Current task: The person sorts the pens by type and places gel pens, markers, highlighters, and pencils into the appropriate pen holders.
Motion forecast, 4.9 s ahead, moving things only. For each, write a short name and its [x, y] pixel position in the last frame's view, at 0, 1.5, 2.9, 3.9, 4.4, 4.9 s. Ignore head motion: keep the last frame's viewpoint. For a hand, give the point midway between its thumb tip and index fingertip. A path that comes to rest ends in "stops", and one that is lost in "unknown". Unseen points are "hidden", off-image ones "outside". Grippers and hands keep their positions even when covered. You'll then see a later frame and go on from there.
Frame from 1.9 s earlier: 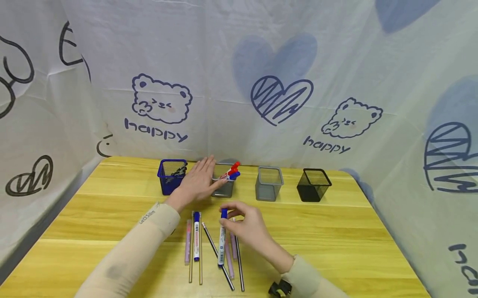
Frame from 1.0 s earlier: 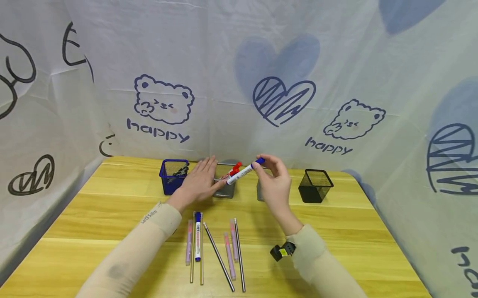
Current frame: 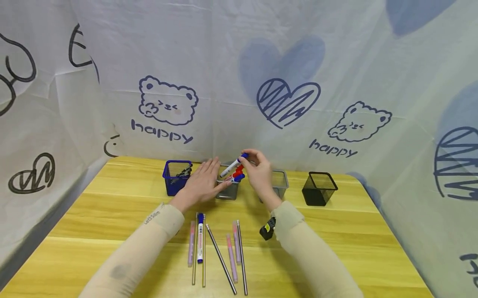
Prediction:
white marker with blue cap: [200, 238] [200, 238] [201, 241] [208, 253] stops
gold pencil: [204, 250] [204, 250] [204, 250] [219, 255] stops
dark metallic pencil: [221, 259] [221, 259] [221, 259] [222, 269] [221, 262] [221, 262]
right hand: [239, 154] [234, 170] [199, 246] [200, 239] [198, 236] [199, 233]

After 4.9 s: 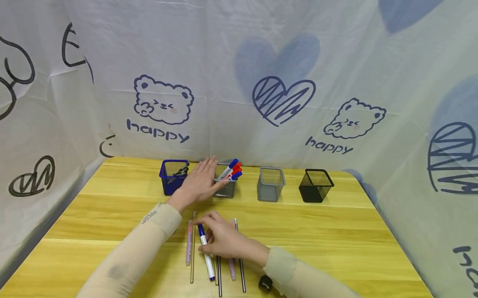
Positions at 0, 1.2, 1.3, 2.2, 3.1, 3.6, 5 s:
white marker with blue cap: [206, 252] [224, 218] [227, 211] [238, 168] [224, 175] stops
right hand: [197, 231] [228, 197] [232, 192] [247, 158] [230, 168] [244, 162] unknown

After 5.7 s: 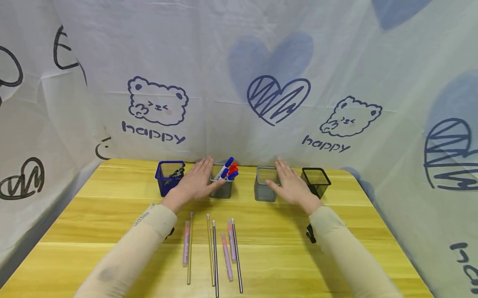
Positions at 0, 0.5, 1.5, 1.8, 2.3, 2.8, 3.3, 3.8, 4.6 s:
pink and purple highlighter: [186, 243] [186, 243] [186, 243] [186, 243] [186, 245] [180, 245] [176, 243] [180, 236] [211, 211]
left hand: [218, 168] [214, 171] [198, 205] [193, 215] [192, 223] [190, 224] [189, 221] [192, 213] [215, 190]

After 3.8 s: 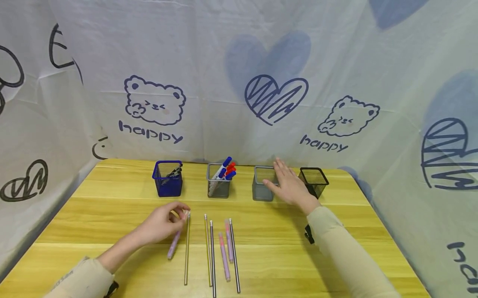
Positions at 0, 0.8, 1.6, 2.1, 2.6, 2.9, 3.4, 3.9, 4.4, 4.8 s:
pink and purple highlighter: [177, 237] [208, 211] [248, 172] [256, 170] [258, 176] [261, 182] stops
left hand: [189, 213] [212, 190] [241, 159] [249, 158] [254, 166] [256, 174] [256, 175] [250, 173] [234, 185] [225, 204]

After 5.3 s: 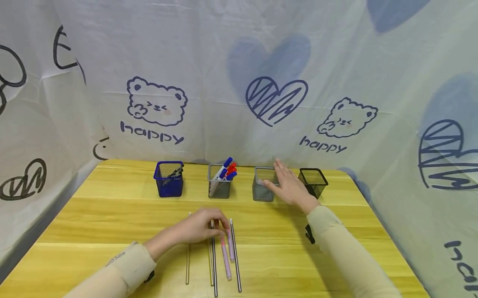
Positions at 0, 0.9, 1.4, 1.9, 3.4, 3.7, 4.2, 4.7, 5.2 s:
pink and purple highlighter: [226, 257] [229, 259] [229, 258] [228, 255] [243, 204] [247, 192] [255, 172] [257, 172] [258, 177]
left hand: [226, 227] [225, 241] [224, 241] [222, 235] [240, 191] [242, 179] [247, 159] [252, 161] [256, 168]

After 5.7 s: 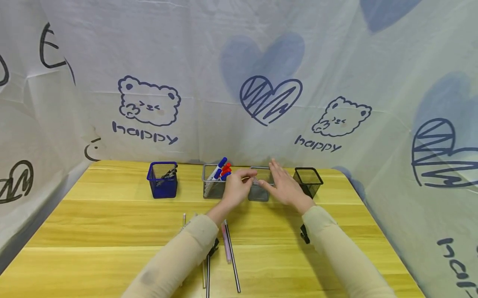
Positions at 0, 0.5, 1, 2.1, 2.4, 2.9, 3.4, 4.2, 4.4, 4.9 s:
pink and purple highlighter: [226, 242] [226, 242] [226, 242] [226, 243] [226, 243] [224, 244] [224, 244] [227, 226] [229, 216] [240, 188]
left hand: [254, 174] [253, 174] [244, 177] [226, 230] [224, 231] [221, 232] [221, 233] [226, 212] [229, 202] [237, 177]

